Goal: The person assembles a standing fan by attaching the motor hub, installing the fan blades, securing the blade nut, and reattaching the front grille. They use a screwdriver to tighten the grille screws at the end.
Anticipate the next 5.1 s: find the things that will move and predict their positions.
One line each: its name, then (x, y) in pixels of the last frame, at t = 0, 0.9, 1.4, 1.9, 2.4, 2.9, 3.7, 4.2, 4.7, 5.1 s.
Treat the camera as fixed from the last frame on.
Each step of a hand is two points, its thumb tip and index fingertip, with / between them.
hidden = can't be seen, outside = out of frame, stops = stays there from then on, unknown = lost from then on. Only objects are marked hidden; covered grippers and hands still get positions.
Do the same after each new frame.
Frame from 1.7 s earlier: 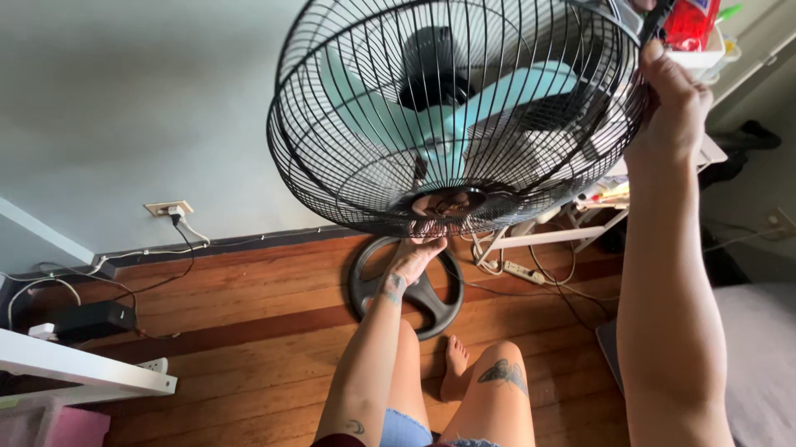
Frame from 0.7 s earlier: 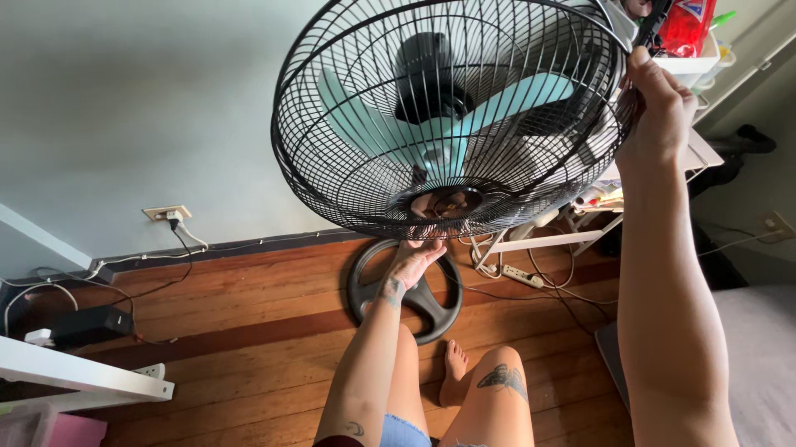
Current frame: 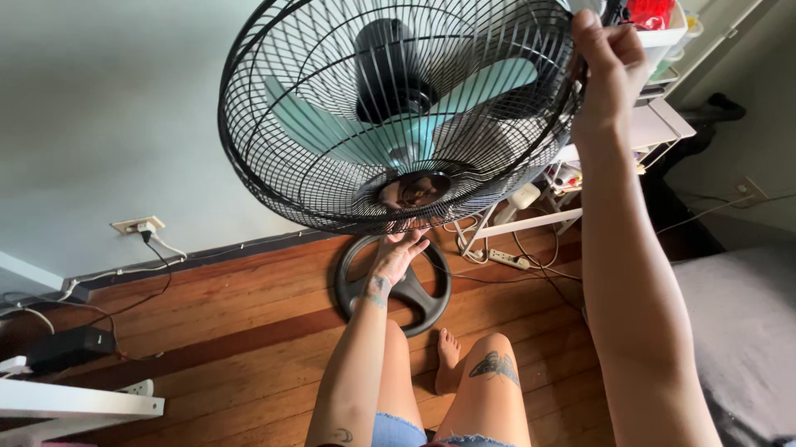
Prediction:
black wire fan grille with rim: (400, 114) (393, 98) (403, 96) (404, 91) (403, 92) (402, 92) (401, 98) (409, 91) stops
left hand: (415, 233)/(411, 211) (415, 229)/(416, 222) (416, 226)/(417, 217) (381, 228)/(378, 214) (247, 154)/(244, 133) (251, 147)/(251, 137) (288, 169)/(228, 131) (324, 177)/(251, 148) (548, 273)/(553, 247) (710, 424)/(741, 409)
right hand: (586, 26)/(593, 50) (570, 6)/outside unknown

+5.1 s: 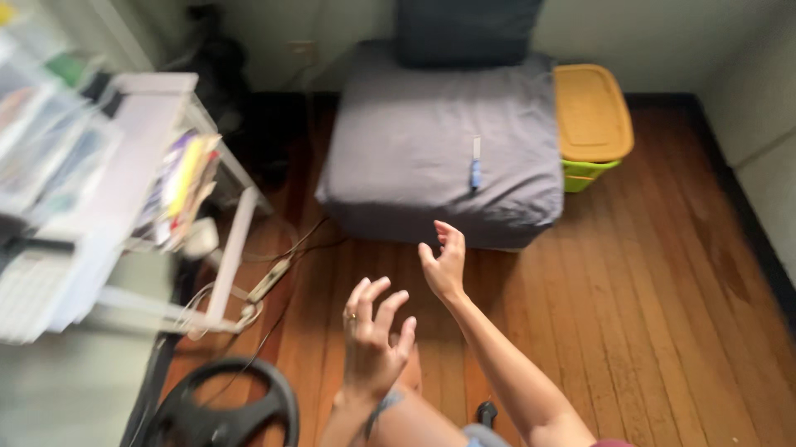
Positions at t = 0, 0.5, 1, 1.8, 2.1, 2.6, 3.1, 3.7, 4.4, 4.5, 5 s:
blue-handled screwdriver: (475, 168) (475, 168) (467, 160) (60, 334) outside hidden hidden outside outside outside hidden
left hand: (407, 321)/(400, 296) (429, 231)/(430, 203) (410, 204)/(408, 187) outside unknown
right hand: (424, 247)/(438, 225) (465, 189)/(474, 170) (461, 181)/(470, 172) (112, 346)/(107, 337) outside unknown

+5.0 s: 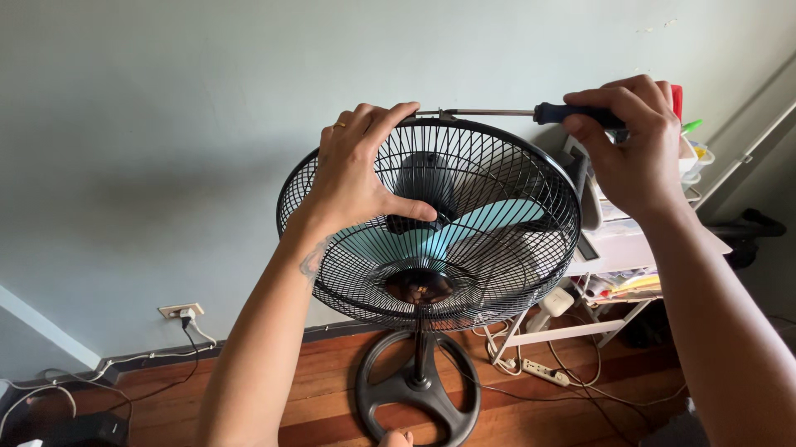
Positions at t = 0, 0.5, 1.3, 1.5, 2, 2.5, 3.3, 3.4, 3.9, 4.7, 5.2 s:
right hand: (570, 123)/(576, 106) (562, 124)/(570, 109) (569, 122)/(583, 91) (576, 114)/(580, 99) (579, 109)/(586, 94) (575, 115)/(595, 84) (567, 131)/(578, 98) (562, 134)/(566, 105) (564, 118)/(580, 86) (564, 141)/(574, 104) (577, 110)/(580, 104)

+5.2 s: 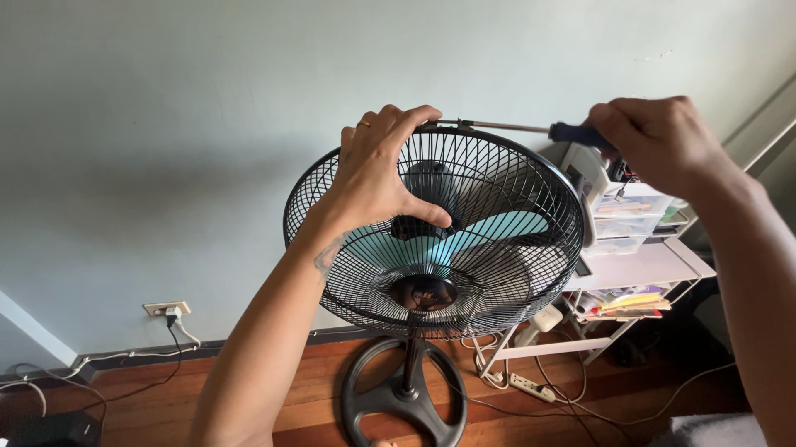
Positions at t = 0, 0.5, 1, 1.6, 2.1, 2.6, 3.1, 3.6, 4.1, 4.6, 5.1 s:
right hand: (592, 126)/(594, 121) (584, 137)/(596, 114) (583, 140)/(601, 110) (587, 146)/(607, 115) (581, 156)/(602, 123) (581, 147)/(603, 120) (585, 131)/(582, 124) (591, 128)/(597, 121) (590, 148)/(599, 117) (587, 159)/(602, 131) (587, 168)/(609, 129)

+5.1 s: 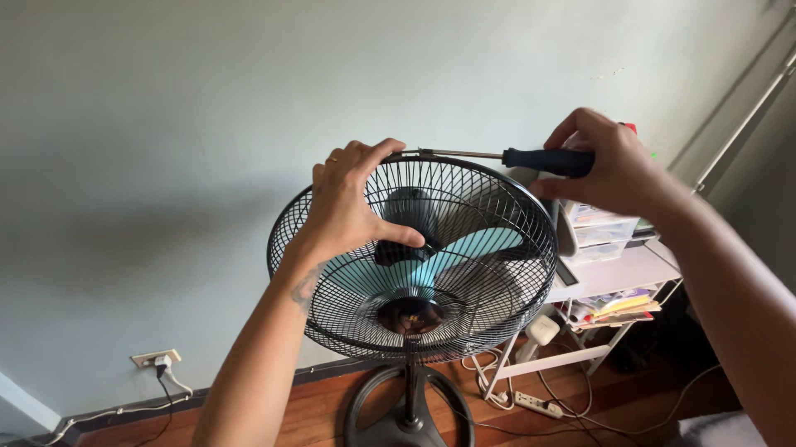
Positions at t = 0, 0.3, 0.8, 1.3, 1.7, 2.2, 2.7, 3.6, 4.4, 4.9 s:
right hand: (541, 184)/(556, 148) (540, 158)/(546, 136) (542, 161)/(551, 133) (535, 165)/(551, 137) (547, 164)/(547, 165) (536, 163)/(543, 140) (530, 170)/(545, 143) (538, 165)/(540, 154) (539, 190)/(546, 162) (543, 166)/(540, 155)

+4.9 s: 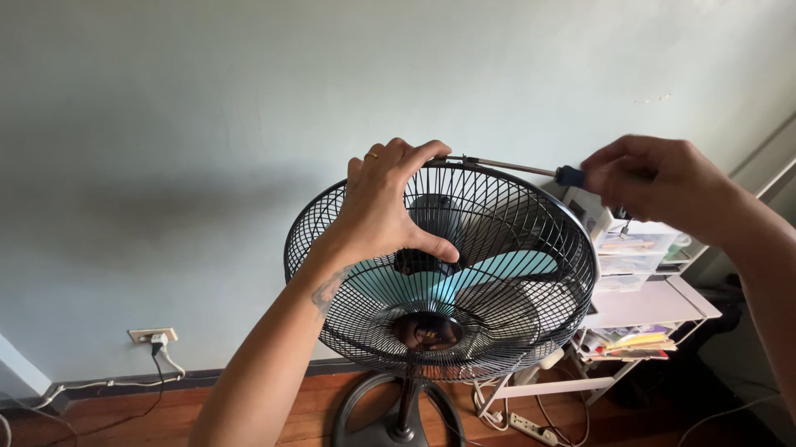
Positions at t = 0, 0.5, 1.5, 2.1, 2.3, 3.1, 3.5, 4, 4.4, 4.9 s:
blue-handled screwdriver: (560, 175) (559, 164) (555, 193) (588, 187) (579, 195) (599, 174) (581, 195) (564, 177) (560, 184) (558, 177)
black wire fan grille with rim: (440, 269) (436, 272) (439, 268) (455, 277) (457, 278) (450, 272) (439, 278) (440, 273) (440, 275) (442, 279)
left hand: (455, 264)/(444, 154) (453, 264)/(442, 154) (459, 262)/(447, 149) (524, 297)/(506, 213) (518, 296)/(500, 222) (515, 289)/(494, 212) (502, 266)/(438, 153) (498, 261)/(436, 157) (489, 262)/(435, 151) (477, 264)/(433, 141)
right hand: (593, 189)/(590, 177) (593, 181)/(605, 165) (579, 207)/(582, 208) (560, 208)/(583, 208) (564, 204)/(594, 206) (563, 206)/(590, 205) (611, 217)/(619, 192) (595, 195)/(602, 177) (588, 196)/(597, 179) (595, 198)/(616, 171)

